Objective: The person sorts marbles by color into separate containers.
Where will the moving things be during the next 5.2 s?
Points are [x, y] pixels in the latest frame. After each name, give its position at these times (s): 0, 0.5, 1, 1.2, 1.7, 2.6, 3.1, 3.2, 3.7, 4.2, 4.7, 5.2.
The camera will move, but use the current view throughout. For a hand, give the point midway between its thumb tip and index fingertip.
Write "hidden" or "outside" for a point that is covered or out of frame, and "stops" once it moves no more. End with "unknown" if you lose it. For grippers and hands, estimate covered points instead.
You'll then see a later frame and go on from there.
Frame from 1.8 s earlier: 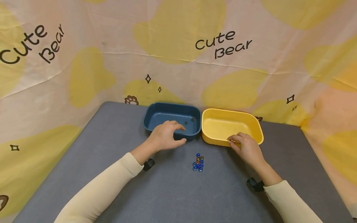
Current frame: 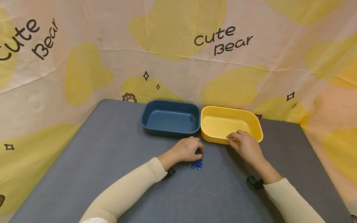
amber glass marble: hidden hidden [202, 157] [202, 157] [200, 155] [189, 135] [181, 123] [177, 122] [173, 122] [172, 121] [176, 121] [181, 121]
left hand: [200, 156] [200, 157] [199, 159] [199, 159] [198, 156] [186, 136] [176, 124] [174, 123] [169, 122] [168, 122] [171, 116] [171, 120]

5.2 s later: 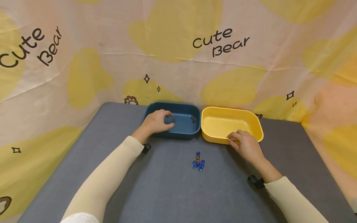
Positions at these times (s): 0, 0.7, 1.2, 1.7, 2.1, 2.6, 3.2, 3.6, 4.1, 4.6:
amber glass marble: [197, 157] [197, 157] [197, 157] [197, 157] [198, 157] [197, 157] [199, 157] [198, 153] [192, 144] [187, 134]
left hand: [171, 121] [178, 133] [189, 147] [196, 157] [196, 157] [196, 157] [197, 157] [195, 154] [189, 144] [185, 135]

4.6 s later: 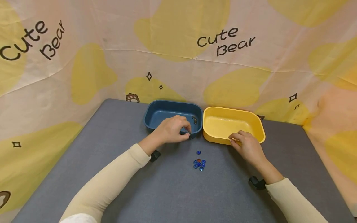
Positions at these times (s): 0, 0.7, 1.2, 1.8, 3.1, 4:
amber glass marble: [189, 133] [178, 121] [174, 119] [174, 119] [182, 120] [182, 120]
left hand: [187, 135] [175, 122] [172, 121] [171, 120] [171, 117] [177, 130]

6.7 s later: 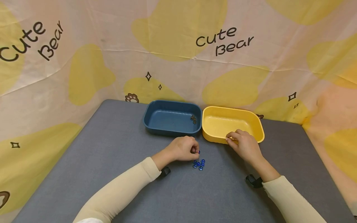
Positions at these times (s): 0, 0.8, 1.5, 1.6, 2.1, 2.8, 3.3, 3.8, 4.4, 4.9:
amber glass marble: [199, 154] [194, 135] [184, 124] [183, 123] [178, 120] [176, 120] [176, 119] [184, 121] stops
left hand: [195, 155] [191, 137] [182, 126] [180, 125] [176, 122] [174, 122] [173, 122] [174, 117] [171, 121] [170, 129]

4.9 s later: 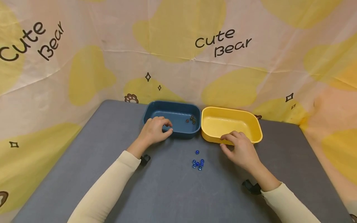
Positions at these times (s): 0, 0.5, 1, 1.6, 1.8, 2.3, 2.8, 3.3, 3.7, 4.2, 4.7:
blue glass marble: [202, 161] [202, 161] [202, 161] [201, 161] [201, 161] [203, 158] [205, 150] [213, 136] [216, 127] stops
right hand: [219, 144] [202, 160] [201, 162] [199, 162] [199, 162] [200, 159] [204, 152] [211, 138] [215, 129] stops

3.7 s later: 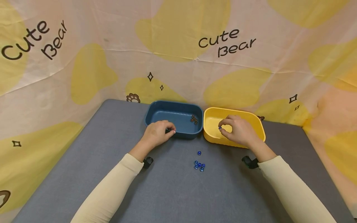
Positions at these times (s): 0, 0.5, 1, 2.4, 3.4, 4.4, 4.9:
right hand: [218, 130] [218, 128] [217, 127] [218, 125] [214, 140] [199, 155] [198, 155]

